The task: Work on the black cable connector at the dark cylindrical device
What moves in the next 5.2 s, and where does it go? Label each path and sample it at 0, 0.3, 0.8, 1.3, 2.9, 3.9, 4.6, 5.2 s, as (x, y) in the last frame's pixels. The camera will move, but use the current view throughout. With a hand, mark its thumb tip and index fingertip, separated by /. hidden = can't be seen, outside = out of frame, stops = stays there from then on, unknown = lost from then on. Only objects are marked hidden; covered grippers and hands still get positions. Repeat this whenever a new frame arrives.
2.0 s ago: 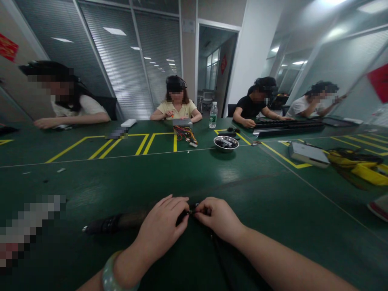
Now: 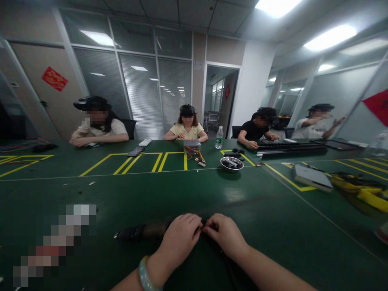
dark cylindrical electric screwdriver with black cable: (155, 230) (155, 231) (158, 230) (157, 231) (354, 230) (346, 220) (343, 220) (345, 223)
left hand: (197, 230)/(201, 229) (194, 231)/(201, 228) (195, 232)/(204, 216) (198, 232)/(207, 215) (203, 244)/(208, 223) unknown
right hand: (207, 229)/(207, 231) (204, 230)/(203, 229) (203, 228)/(202, 220) (202, 231)/(200, 229) outside (352, 225)/(387, 241) (352, 226)/(383, 240) (360, 234)/(378, 242)

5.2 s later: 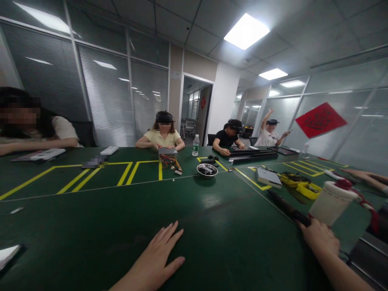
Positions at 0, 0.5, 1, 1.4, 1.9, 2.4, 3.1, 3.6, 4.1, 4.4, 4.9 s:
dark cylindrical electric screwdriver with black cable: (291, 212) (293, 223) (255, 227) (213, 231) (131, 255) (122, 258) (121, 259) (122, 255) (128, 254) (129, 255) (122, 258)
left hand: (181, 259)/(182, 231) (179, 261)/(182, 231) (181, 262)/(182, 226) (186, 267)/(196, 229) (160, 252)/(175, 218) (151, 251)/(171, 212) (163, 247)/(175, 220) (167, 251)/(177, 223) (175, 249)/(187, 229) (174, 248)/(186, 232) (169, 247)/(179, 239)
right hand: (299, 218)/(309, 222) (308, 237)/(313, 244) unknown

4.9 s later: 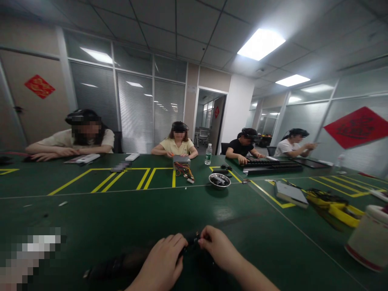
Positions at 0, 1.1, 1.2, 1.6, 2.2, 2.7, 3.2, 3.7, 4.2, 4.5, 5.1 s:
left hand: (178, 257)/(188, 250) (182, 251)/(185, 247) (182, 251)/(185, 248) (182, 250)/(186, 248) (182, 250)/(185, 246) (183, 250)/(187, 249) (183, 257)/(187, 255) (182, 256)/(187, 256) (177, 260)/(183, 256) (179, 257)/(183, 252) (180, 256)/(185, 253)
right hand: (202, 242)/(202, 242) (192, 249)/(193, 250) (192, 249)/(193, 250) (194, 252)/(193, 253) (192, 252)/(192, 254) (191, 253)/(191, 253) (189, 259)/(188, 258) (190, 260)/(190, 261) (191, 257)/(191, 259) stops

